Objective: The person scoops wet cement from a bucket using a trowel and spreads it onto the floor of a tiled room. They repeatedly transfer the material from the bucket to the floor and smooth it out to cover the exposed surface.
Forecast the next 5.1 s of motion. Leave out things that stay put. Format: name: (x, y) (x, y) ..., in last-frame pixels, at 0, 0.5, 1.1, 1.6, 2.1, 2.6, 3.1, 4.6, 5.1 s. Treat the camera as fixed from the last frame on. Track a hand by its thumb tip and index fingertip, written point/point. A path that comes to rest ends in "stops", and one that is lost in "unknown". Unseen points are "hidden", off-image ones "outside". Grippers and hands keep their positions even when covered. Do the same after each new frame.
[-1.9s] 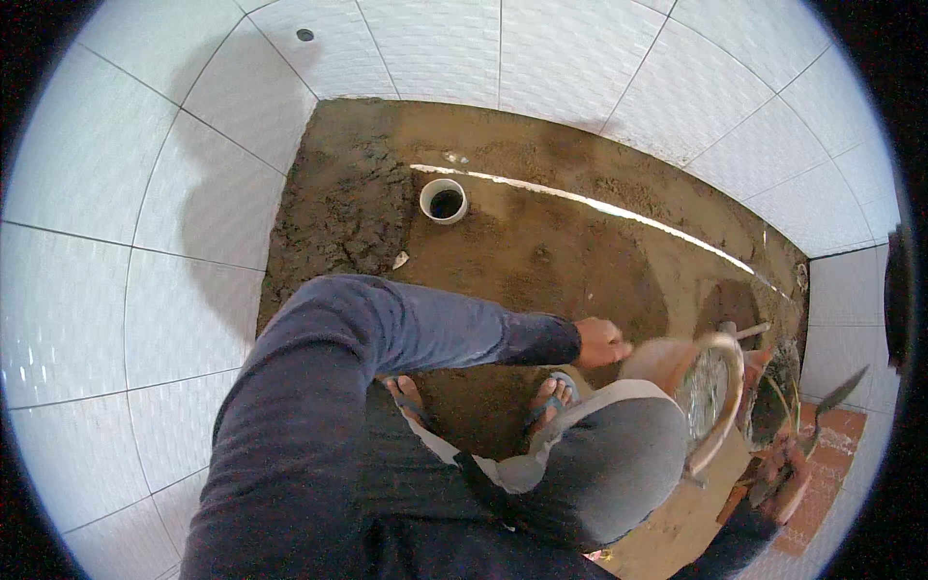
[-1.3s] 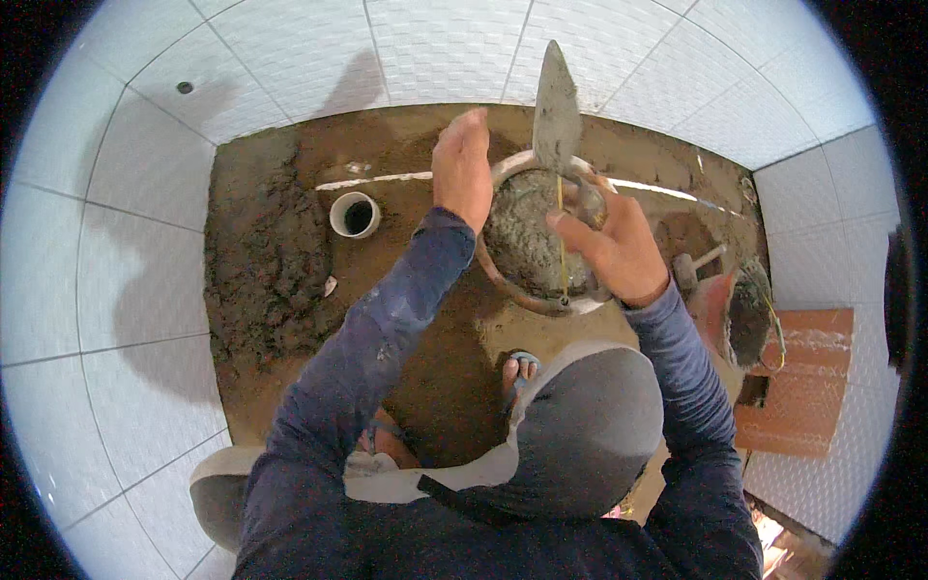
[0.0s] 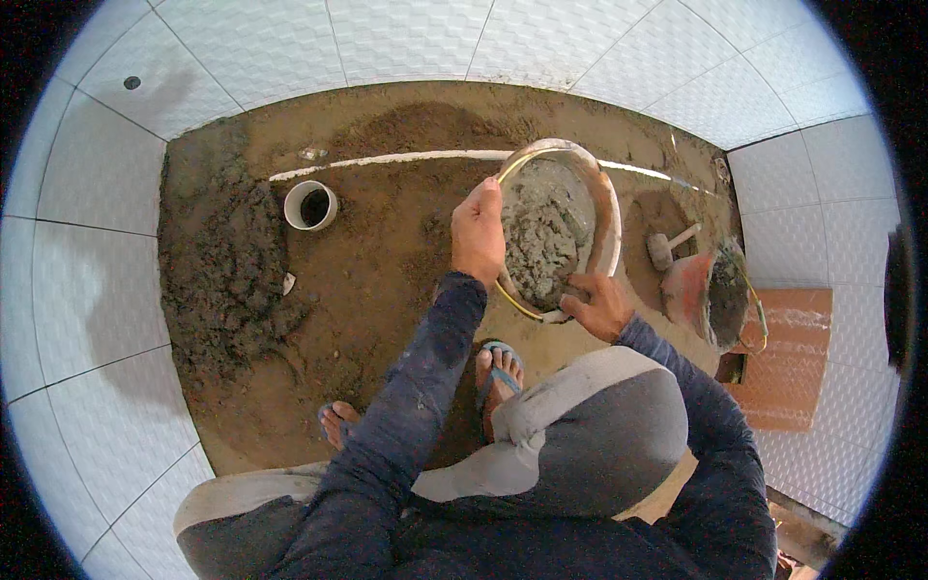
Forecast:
cement bucket with yellow handle: (552, 231) (522, 222) (517, 238) (525, 203) (529, 182) (514, 252) (548, 226) (546, 234) (548, 237)
pointed metal trowel: (566, 286) (551, 253) (300, 102) (258, 141) (243, 143) (306, 118) (558, 173) (600, 226) (567, 277)
left hand: (490, 182)/(508, 199) (426, 183)/(449, 202) (451, 193)/(469, 203) (461, 213)/(476, 217) (469, 217)/(477, 215) (482, 196)/(485, 189) (490, 180)/(493, 172) (496, 191)/(504, 181) (503, 189)/(506, 176)
right hand: (566, 302)/(572, 285) (577, 277)/(579, 282) (331, 114)/(334, 101) (260, 151)/(264, 166) (247, 167)/(259, 167) (328, 121)/(336, 113) (596, 194)/(596, 181) (620, 270)/(626, 257) (574, 288)/(580, 281)

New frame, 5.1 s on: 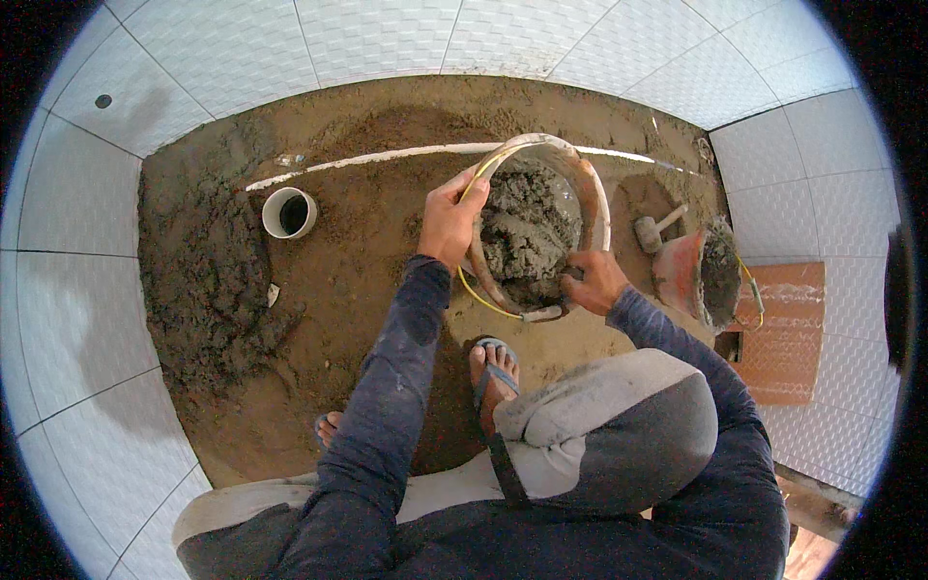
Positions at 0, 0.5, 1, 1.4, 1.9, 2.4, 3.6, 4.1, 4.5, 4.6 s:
cement bucket with yellow handle: (536, 228) (522, 217) (519, 218) (544, 173) (543, 169) (518, 224) (548, 236) (530, 231) (531, 235) (521, 256)
pointed metal trowel: (557, 267) (572, 226) (341, 84) (307, 116) (257, 133) (581, 157) (553, 296) (568, 253) (398, 95) (350, 108)
left hand: (487, 182)/(489, 168) (457, 177)/(461, 168) (465, 177)/(468, 170) (481, 194)/(482, 185) (478, 205)/(479, 192) (494, 191)/(494, 162) (515, 176)/(513, 165) (466, 170)/(476, 169) (481, 179)/(490, 176) (491, 185)/(494, 181)
right hand: (565, 278)/(570, 270) (596, 244)/(598, 249) (373, 94)/(384, 79) (318, 140)/(323, 140) (277, 139)/(288, 140) (610, 178)/(599, 144) (564, 308)/(563, 314) (604, 279)/(602, 288) (446, 109)/(451, 106) (381, 108)/(389, 94)

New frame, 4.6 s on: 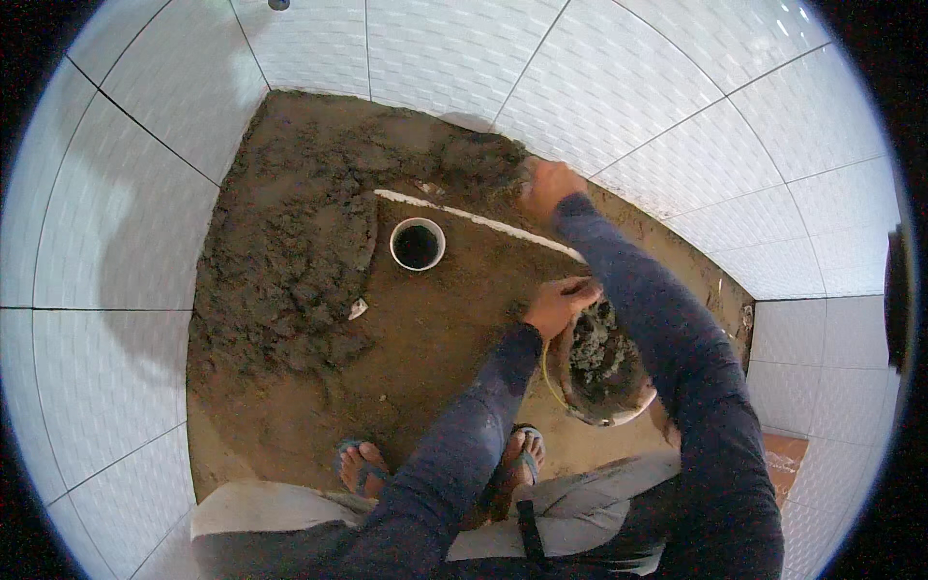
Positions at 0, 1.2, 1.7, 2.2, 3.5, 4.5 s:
cement bucket with yellow handle: (597, 360) (605, 349) (607, 343) (623, 363) (613, 346) (597, 359)
pointed metal trowel: (505, 171) (538, 173) (619, 211) (655, 327) (652, 351) (417, 178)
left hand: (597, 292)/(595, 288) (599, 282)/(594, 284) (595, 286)/(591, 278) (613, 330)/(614, 302) (577, 282)/(577, 277) (591, 286)/(591, 296)
right hand: (534, 186)/(541, 175) (570, 195)/(570, 180) (658, 254)/(653, 233) (650, 358)/(649, 340) (670, 381)/(665, 383) (432, 184)/(446, 182)

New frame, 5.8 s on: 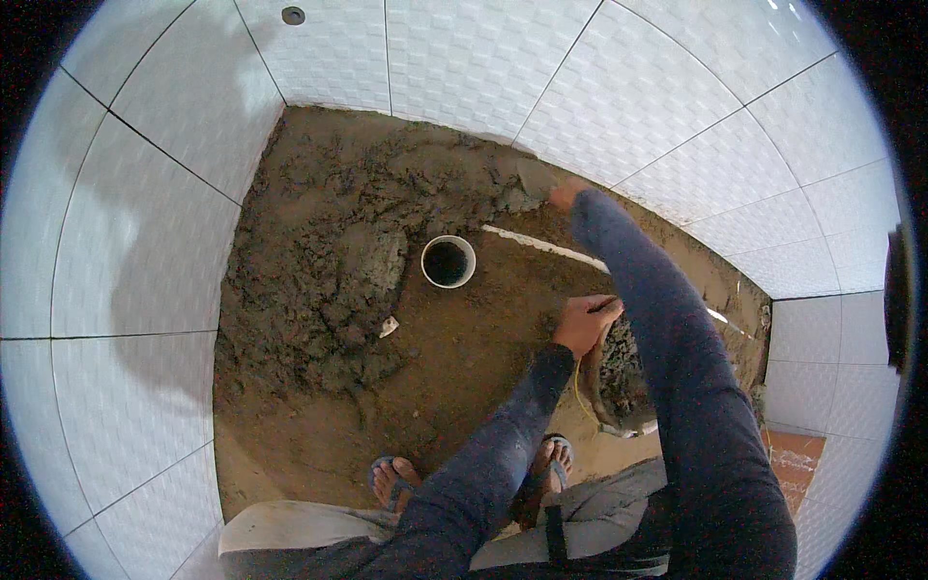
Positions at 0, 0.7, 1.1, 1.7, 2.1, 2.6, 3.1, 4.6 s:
cement bucket with yellow handle: (619, 374) (640, 393) (651, 395) (644, 380) (636, 373) (612, 371) (617, 373) (328, 544)
pointed metal trowel: (538, 183) (657, 363) (644, 395) (620, 418) (688, 372) (537, 212) (500, 257) (313, 352)
left hand: (619, 308)/(618, 303) (643, 378)/(657, 337) (654, 386)/(667, 345) (646, 336)/(643, 321) (619, 302)/(616, 302) (538, 302)/(553, 310) (572, 296)/(586, 306) (298, 579)/(288, 572)
right hand: (552, 199)/(566, 201) (660, 386)/(660, 365) (629, 410)/(634, 394) (630, 423)/(627, 430) (689, 408)/(689, 401) (569, 247)/(571, 234) (536, 268)/(538, 256) (336, 347)/(329, 330)

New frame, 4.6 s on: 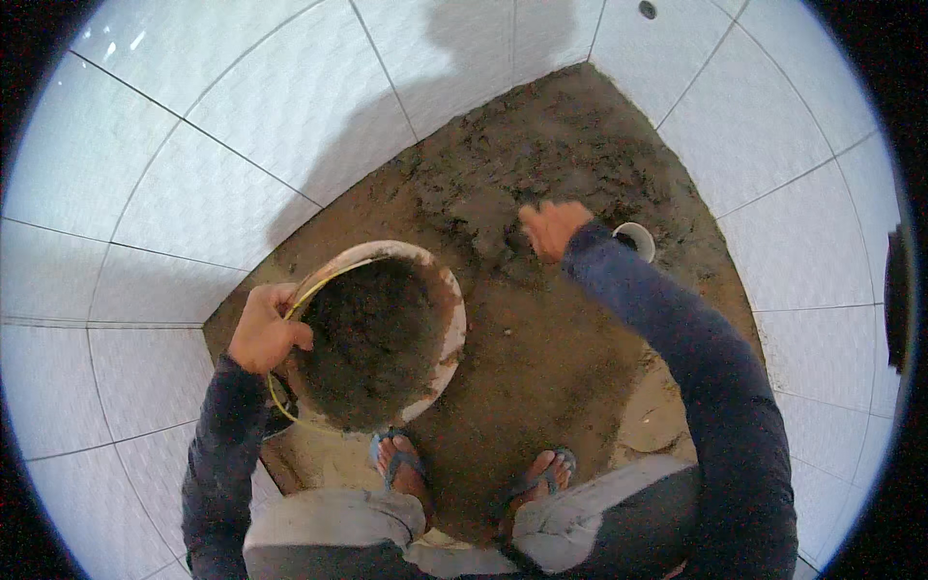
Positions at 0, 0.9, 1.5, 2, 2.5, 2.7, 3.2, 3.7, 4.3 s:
cement bucket with yellow handle: (371, 336) (359, 321) (365, 319) (392, 321) (374, 344) (366, 345) (372, 313) (361, 315) (355, 318)
pointed metal trowel: (510, 217) (461, 167) (504, 150) (422, 271) (429, 320) (417, 362) (423, 368) (584, 234) (574, 240)
left hand: (306, 334)/(305, 321) (306, 316)/(288, 307) (319, 316)/(303, 307) (349, 302)/(340, 294) (342, 326)/(329, 316) (330, 318)/(312, 310) (334, 270)/(314, 267) (317, 276)/(297, 274) (302, 278)/(298, 273)
right hand: (531, 229)/(535, 216) (448, 193)/(454, 202) (514, 172)/(526, 168) (443, 302)/(446, 291) (447, 348)/(457, 337) (442, 386)/(447, 361) (443, 392)/(447, 380) (592, 276)/(603, 245) (553, 258)/(566, 261)

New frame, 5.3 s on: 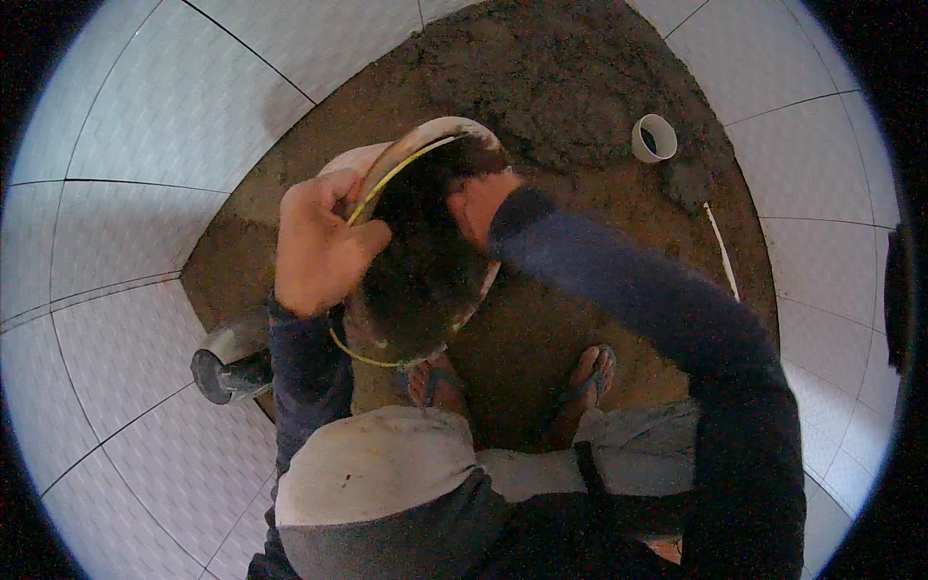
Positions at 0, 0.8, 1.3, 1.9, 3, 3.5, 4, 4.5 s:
cement bucket with yellow handle: (418, 239) (412, 224) (414, 229) (399, 225) (406, 256) (391, 236) (405, 226) (424, 216)
pointed metal trowel: (442, 188) (449, 285) (606, 186) (637, 166) (427, 295) (520, 272) (682, 197) (421, 144)
left hand: (368, 231)/(348, 225) (366, 180)/(340, 197) (358, 177)/(328, 202) (356, 170)/(346, 181) (375, 235)/(341, 245) (326, 198)/(300, 215) (321, 225)/(290, 238) (394, 123)/(350, 147)
right hand: (468, 214)/(467, 199) (459, 308)/(458, 287) (620, 225)/(631, 204) (683, 221)/(682, 190) (450, 310)/(449, 288) (586, 318)/(581, 279) (693, 248)/(705, 220) (450, 180)/(451, 163)

